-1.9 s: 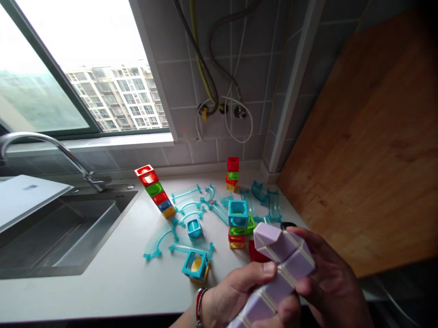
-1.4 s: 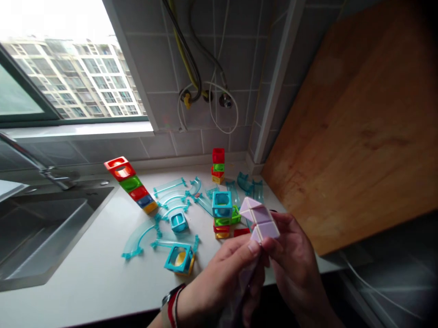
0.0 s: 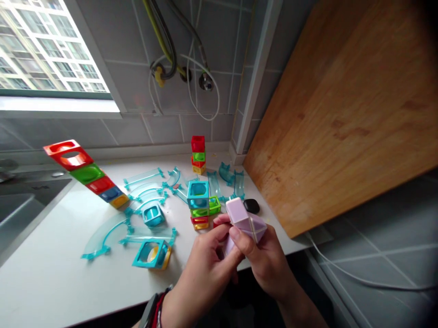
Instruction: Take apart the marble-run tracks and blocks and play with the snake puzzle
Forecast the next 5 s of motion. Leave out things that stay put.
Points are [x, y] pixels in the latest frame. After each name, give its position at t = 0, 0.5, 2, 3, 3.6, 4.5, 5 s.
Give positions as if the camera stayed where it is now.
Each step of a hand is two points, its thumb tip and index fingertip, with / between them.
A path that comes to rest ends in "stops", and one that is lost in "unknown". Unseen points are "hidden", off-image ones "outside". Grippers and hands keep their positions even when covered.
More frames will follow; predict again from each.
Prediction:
lilac snake puzzle: [238, 230] [251, 229] [228, 256] [164, 198] [163, 204] [162, 200] [169, 235]
left hand: [253, 245]/[247, 246] [255, 246]/[252, 254] [246, 255]/[250, 234] [225, 234]/[227, 231] [225, 226]/[225, 234] [222, 224]/[222, 211] [227, 232]/[228, 232]
right hand: [233, 230]/[221, 222] [245, 216]/[238, 218] [254, 233]/[231, 212] [229, 233]/[226, 219] [223, 229]/[221, 234] [234, 214]/[225, 226] [233, 226]/[226, 219]

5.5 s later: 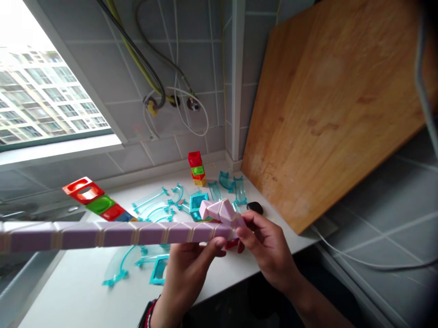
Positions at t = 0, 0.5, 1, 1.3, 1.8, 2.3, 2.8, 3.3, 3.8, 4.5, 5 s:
lilac snake puzzle: [164, 233] [168, 238] [168, 241] [176, 236] [166, 252] [152, 247] [171, 241] [170, 268] [181, 268] [198, 251] [201, 260]
left hand: [225, 237]/[226, 236] [223, 233]/[222, 236] [227, 237]/[223, 239] [228, 235]/[225, 239] [222, 245]/[216, 245] [214, 242]/[205, 238] [203, 244]/[203, 247] [215, 266]/[210, 251] [226, 283]/[220, 252] [226, 273]/[224, 255] [219, 264]/[222, 243]
right hand: [235, 231]/[233, 232] [232, 239]/[229, 233] [240, 241]/[236, 238] [237, 236]/[238, 237] [242, 247]/[232, 241] [234, 238]/[215, 235] [234, 264]/[221, 244] [242, 233]/[215, 235] [244, 260]/[224, 244] [245, 272]/[232, 254] [236, 285]/[238, 265]

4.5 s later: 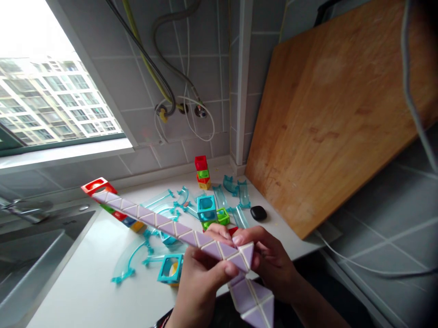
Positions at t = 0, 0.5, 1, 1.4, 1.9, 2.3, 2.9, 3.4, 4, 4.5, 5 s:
lilac snake puzzle: [209, 246] [211, 253] [206, 237] [213, 216] [209, 249] [195, 294] outside outside outside [255, 273] [224, 253]
left hand: [235, 265]/[232, 251] [229, 256]/[231, 239] [228, 256]/[220, 221] [233, 260]/[234, 236] outside/[204, 304] unknown
right hand: [252, 266]/[239, 250] [244, 279]/[246, 259] [248, 273]/[244, 276] [230, 272]/[234, 227] [239, 327]/[230, 284] outside outside outside [222, 305]/[214, 298] [252, 240]/[248, 252] [251, 252]/[228, 233]

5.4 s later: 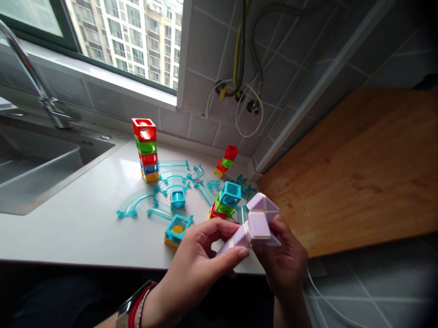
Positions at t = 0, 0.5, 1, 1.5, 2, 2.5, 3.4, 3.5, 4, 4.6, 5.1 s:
lilac snake puzzle: [252, 228] [256, 222] [262, 219] [259, 223] [260, 228] [262, 222] [256, 227] [259, 234] [264, 236] [276, 228] [269, 219]
left hand: [250, 250]/[244, 237] [255, 235]/[252, 234] [264, 228]/[260, 231] [266, 226]/[263, 234] [263, 227]/[263, 235] [269, 233]/[260, 225] [240, 209]/[242, 200] [243, 210]/[245, 202] [249, 217]/[247, 212] [245, 214]/[241, 214] [255, 222]/[248, 224]
right hand: [251, 242]/[257, 225] [261, 237]/[270, 218] [277, 236]/[281, 212] [287, 241]/[277, 219] [266, 230]/[266, 220] [266, 227]/[260, 223] [246, 251]/[255, 218] [247, 241]/[253, 216] [268, 246]/[270, 226] [274, 237]/[268, 218] [279, 219]/[265, 220]

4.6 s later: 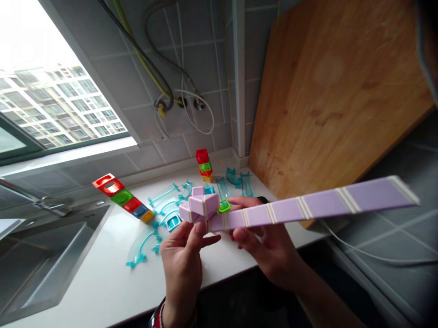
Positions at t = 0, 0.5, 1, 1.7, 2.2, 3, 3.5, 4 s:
lilac snake puzzle: [240, 219] [235, 211] [236, 209] [240, 213] [233, 230] [219, 230] [214, 226] [200, 213]
left hand: [205, 221]/[207, 220] [218, 223]/[223, 224] [219, 224]/[222, 227] [221, 225]/[223, 230] [210, 224]/[215, 233] [198, 227]/[208, 236] [194, 226]/[206, 217] [204, 225]/[204, 212]
right hand: [230, 233]/[226, 213] [235, 210]/[233, 213] [232, 218]/[231, 210] [229, 226]/[231, 213] [231, 230]/[225, 220] [230, 255]/[217, 258] [212, 257]/[211, 239] [214, 244]/[209, 222]

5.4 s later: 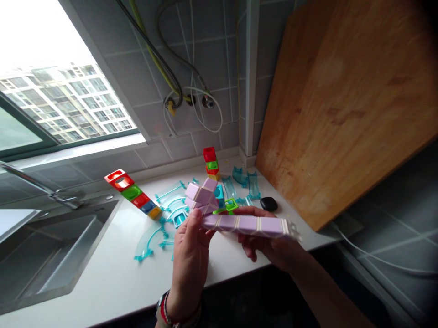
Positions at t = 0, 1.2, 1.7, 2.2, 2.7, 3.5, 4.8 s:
lilac snake puzzle: [220, 220] [235, 215] [239, 217] [235, 217] [235, 217] [238, 215] [238, 219]
left hand: [201, 210]/[212, 203] [228, 221]/[230, 217] [231, 228]/[235, 221] [234, 226]/[233, 220] [240, 231]/[231, 223] [243, 232]/[238, 221] [236, 230]/[233, 209]
right hand: [248, 225]/[231, 221] [240, 229]/[245, 214] [249, 221]/[246, 218] [246, 227]/[244, 217] [244, 227]/[246, 224] [257, 231]/[254, 226] [262, 220]/[257, 209]

